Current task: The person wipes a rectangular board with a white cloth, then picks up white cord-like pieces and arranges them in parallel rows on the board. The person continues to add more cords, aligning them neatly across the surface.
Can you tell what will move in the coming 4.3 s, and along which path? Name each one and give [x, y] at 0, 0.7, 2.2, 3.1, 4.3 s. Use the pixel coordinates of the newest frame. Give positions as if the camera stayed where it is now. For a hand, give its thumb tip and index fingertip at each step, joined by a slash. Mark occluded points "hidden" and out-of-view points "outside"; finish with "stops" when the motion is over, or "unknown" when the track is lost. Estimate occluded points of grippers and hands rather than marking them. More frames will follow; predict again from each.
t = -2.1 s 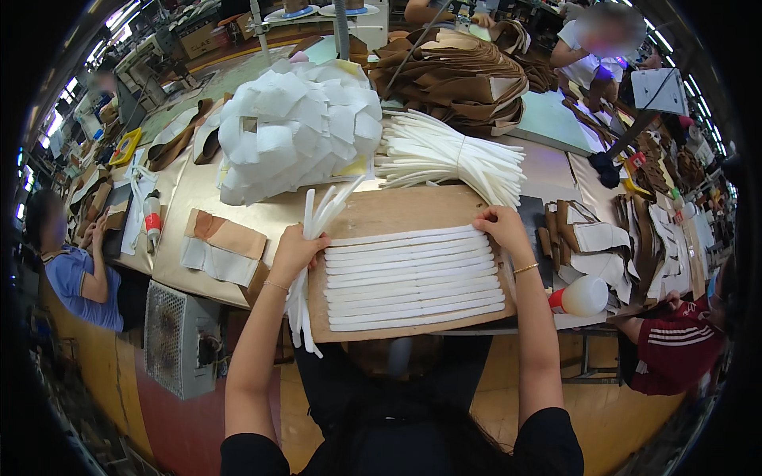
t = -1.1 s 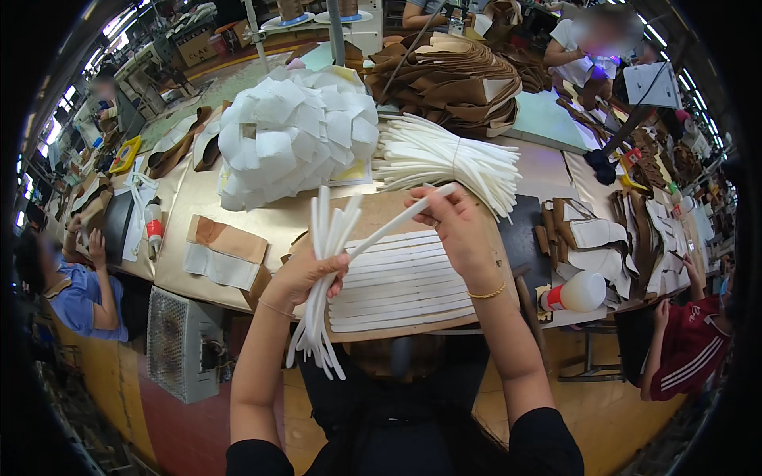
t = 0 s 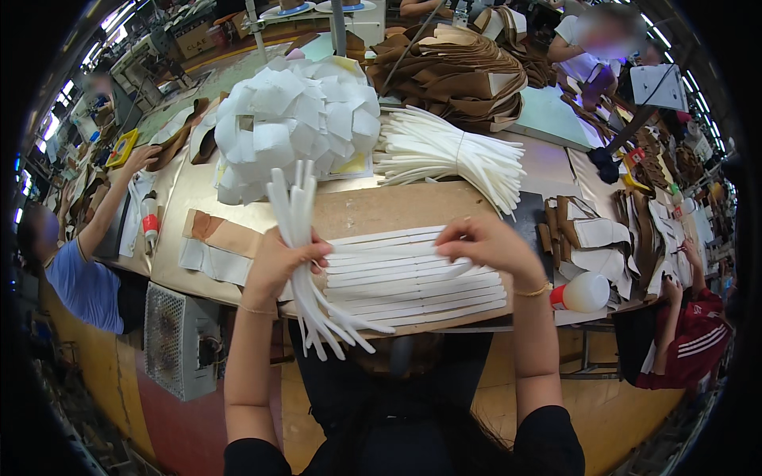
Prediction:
bunch of white cords: [299, 256] [307, 250] [331, 267] [311, 260] [304, 253]
white cord: [399, 243] [403, 228] hidden [404, 227] [404, 227]
white cord: hidden hidden [356, 248] [376, 269] [403, 218]
left hand: [330, 247]/[321, 242] [334, 233]/[325, 231] [366, 242]/[366, 247] [343, 241]/[341, 241] [334, 224]/[323, 227]
right hand: [440, 248]/[444, 248] [476, 216]/[479, 213] [377, 225]/[370, 224] [375, 281]/[369, 265] [475, 205]/[478, 205]

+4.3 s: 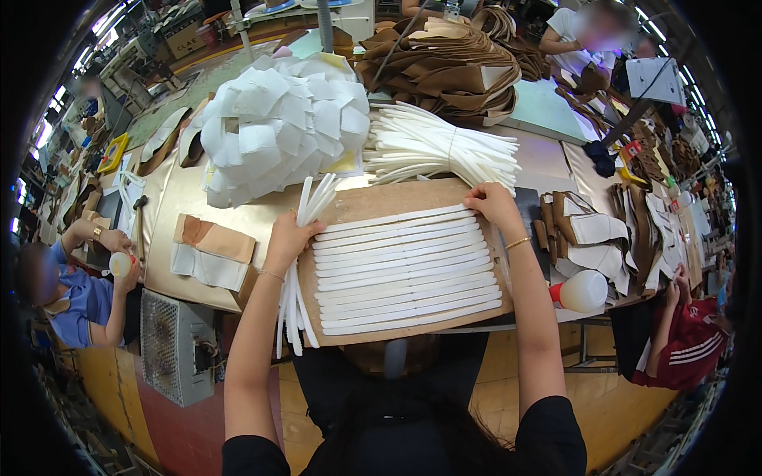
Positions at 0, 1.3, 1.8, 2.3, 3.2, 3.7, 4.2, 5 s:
bunch of white cords: [294, 256] [307, 257] [254, 252] [296, 241] [295, 245] [293, 244] [319, 269] [302, 282]
white cord: hidden [343, 269] [366, 241] [395, 208] [390, 213] stops
white cord: hidden hidden hidden hidden hidden hidden [338, 248] [362, 262]
left hand: [323, 226]/[312, 229] [326, 220]/[336, 226] [279, 217]/[277, 217] [320, 217]/[317, 217] [323, 224]/[313, 221] [324, 224]/[310, 215] [345, 244]/[349, 252] [331, 297]/[325, 281]
right hand: [467, 202]/[470, 202] [364, 229]/[368, 230] [412, 251]/[405, 252] [466, 193]/[466, 197] [463, 200]/[471, 195] [450, 207]/[456, 206] [350, 230]/[351, 226] [431, 198]/[436, 190]

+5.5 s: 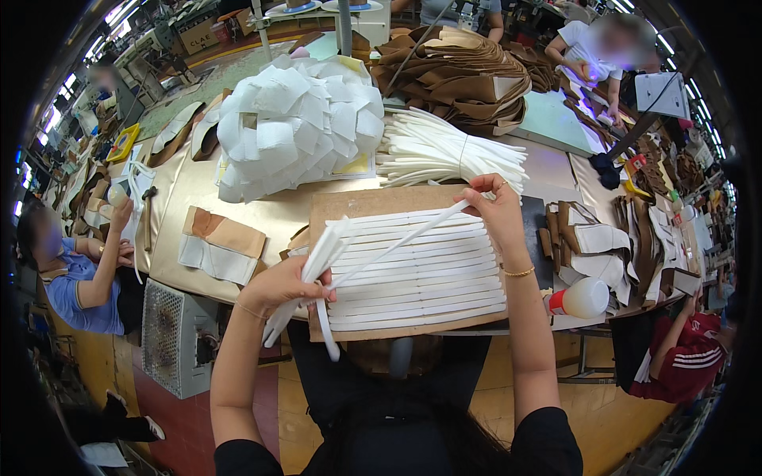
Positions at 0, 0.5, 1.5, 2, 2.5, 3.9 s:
bunch of white cords: [305, 278] [300, 250] [302, 229] [302, 226] [304, 230] [279, 231]
white cord: [396, 244] [394, 208] [399, 207] stops
left hand: [332, 297]/[327, 283] [322, 229]/[319, 225] [333, 213]/[326, 213] [333, 211]/[328, 212] [334, 215]/[327, 211] [291, 194]/[291, 193]
right hand: [466, 189]/[468, 183] [464, 184]/[466, 182] [466, 200]/[469, 190] [466, 201]/[469, 192] [466, 201]/[469, 195] [436, 237]/[424, 228]

